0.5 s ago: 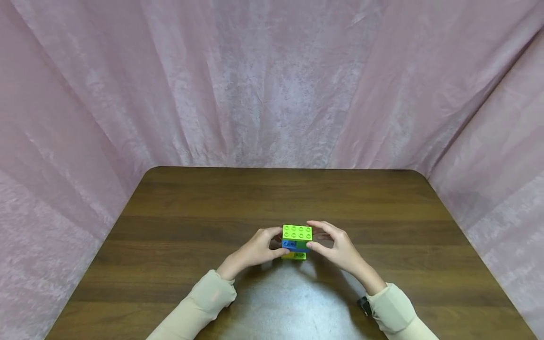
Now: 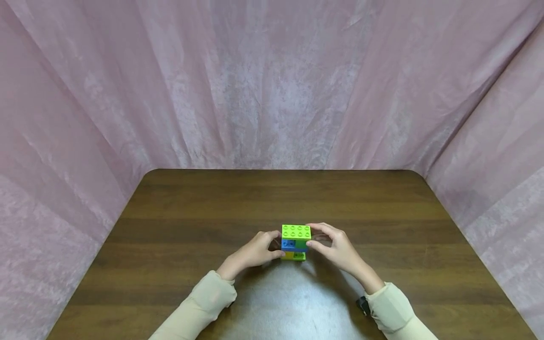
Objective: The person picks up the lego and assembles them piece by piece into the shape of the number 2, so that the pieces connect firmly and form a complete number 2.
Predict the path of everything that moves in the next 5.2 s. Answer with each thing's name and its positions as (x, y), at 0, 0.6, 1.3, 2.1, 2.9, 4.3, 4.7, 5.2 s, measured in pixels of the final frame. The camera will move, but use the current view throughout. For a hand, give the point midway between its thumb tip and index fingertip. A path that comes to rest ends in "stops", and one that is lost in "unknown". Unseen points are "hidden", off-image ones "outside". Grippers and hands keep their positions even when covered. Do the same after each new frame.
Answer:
multicolored lego brick assembly: (295, 242) (293, 236) (295, 227) (295, 224) (294, 223) (290, 227) (288, 229) (286, 230)
left hand: (283, 248) (281, 240) (281, 231) (283, 231) (281, 233) (278, 236) (277, 238) (275, 239)
right hand: (304, 234) (303, 222) (307, 209) (307, 205) (303, 206) (296, 218) (294, 219) (292, 221)

